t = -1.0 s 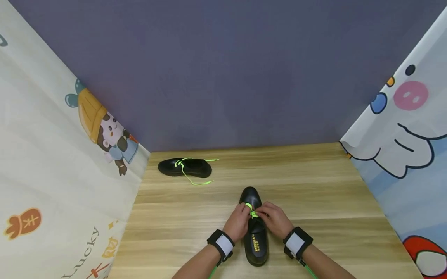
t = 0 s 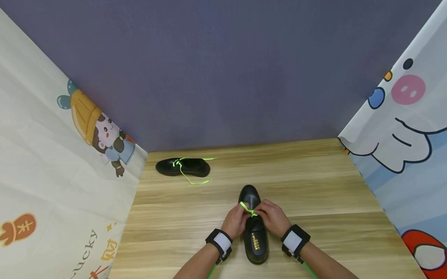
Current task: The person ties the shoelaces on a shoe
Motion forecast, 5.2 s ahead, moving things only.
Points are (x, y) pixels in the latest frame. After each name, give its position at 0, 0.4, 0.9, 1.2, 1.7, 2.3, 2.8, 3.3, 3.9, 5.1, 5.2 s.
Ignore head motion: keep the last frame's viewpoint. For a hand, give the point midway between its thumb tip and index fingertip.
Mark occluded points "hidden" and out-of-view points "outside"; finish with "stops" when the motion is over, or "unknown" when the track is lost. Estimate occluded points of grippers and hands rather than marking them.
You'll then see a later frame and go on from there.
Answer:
left hand: (252, 213) (252, 213) (250, 216) (248, 217) (244, 219) (238, 223) (242, 211) (252, 214) (251, 214) (247, 215) (246, 215)
right hand: (257, 214) (257, 214) (257, 214) (259, 212) (262, 211) (268, 209) (269, 203) (259, 216) (261, 213) (264, 215) (265, 215)

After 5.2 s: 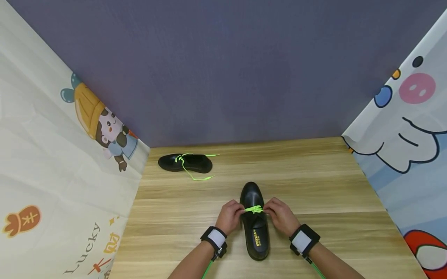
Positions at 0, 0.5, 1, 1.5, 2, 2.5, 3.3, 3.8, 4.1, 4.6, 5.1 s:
right hand: (267, 213) (265, 212) (265, 209) (272, 205) (267, 213) (265, 210) (269, 212) (271, 214) (272, 215) (274, 215) (264, 211)

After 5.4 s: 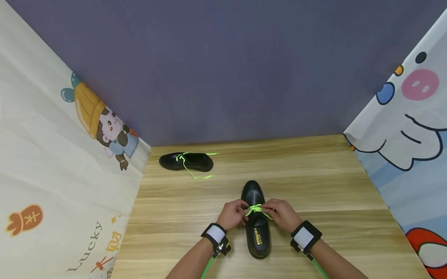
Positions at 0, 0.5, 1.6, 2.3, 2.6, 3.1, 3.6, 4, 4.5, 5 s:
left hand: (251, 210) (252, 213) (246, 209) (242, 210) (245, 209) (251, 214) (246, 213) (246, 213) (252, 202) (246, 207)
right hand: (264, 211) (265, 212) (272, 211) (275, 210) (275, 208) (267, 215) (269, 214) (270, 214) (261, 205) (248, 229)

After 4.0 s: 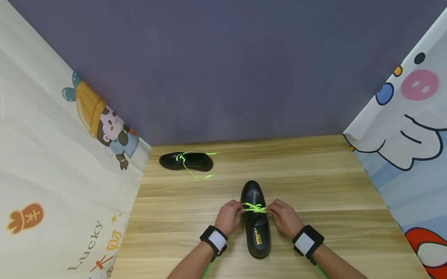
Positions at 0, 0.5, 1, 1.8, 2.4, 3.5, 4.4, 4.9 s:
black leather shoe with green laces: (256, 219) (256, 220) (254, 219) (262, 204) (283, 179) (296, 164) stops
left hand: (246, 212) (252, 202) (246, 206) (248, 206) (246, 207) (235, 203) (205, 161) (210, 160)
right hand: (270, 213) (261, 205) (247, 229) (259, 212) (284, 183) (297, 166) (285, 179) (285, 191)

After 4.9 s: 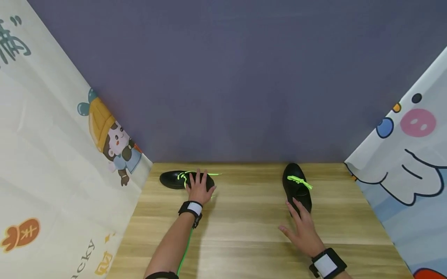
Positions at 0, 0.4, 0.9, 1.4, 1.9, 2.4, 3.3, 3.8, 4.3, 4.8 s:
black leather shoe with green laces: (187, 181) (189, 182) (200, 188) (213, 200) (228, 212) (241, 224) (257, 244) (258, 245) (258, 243) (255, 237)
left hand: (211, 179) (212, 185) (222, 198) (234, 218) (249, 239) (261, 259) outside (271, 267) (257, 234) (255, 227)
right hand: (285, 216) (284, 218) (284, 219) (283, 220) (281, 222) (278, 226) (270, 232) (271, 229) (262, 227) (258, 224)

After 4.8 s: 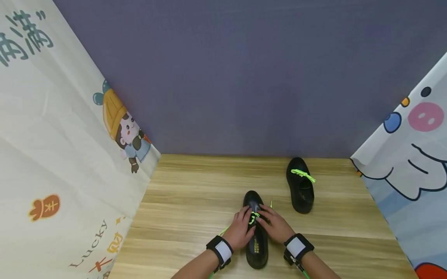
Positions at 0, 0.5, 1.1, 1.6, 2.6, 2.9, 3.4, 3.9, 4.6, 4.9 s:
left hand: (255, 220) (254, 217) (252, 219) (248, 224) (234, 214) (232, 217) (230, 217) (230, 209) (235, 198) (235, 196)
right hand: (259, 217) (259, 214) (266, 219) (268, 227) (280, 220) (282, 222) (290, 226) (289, 216) (287, 203) (285, 202)

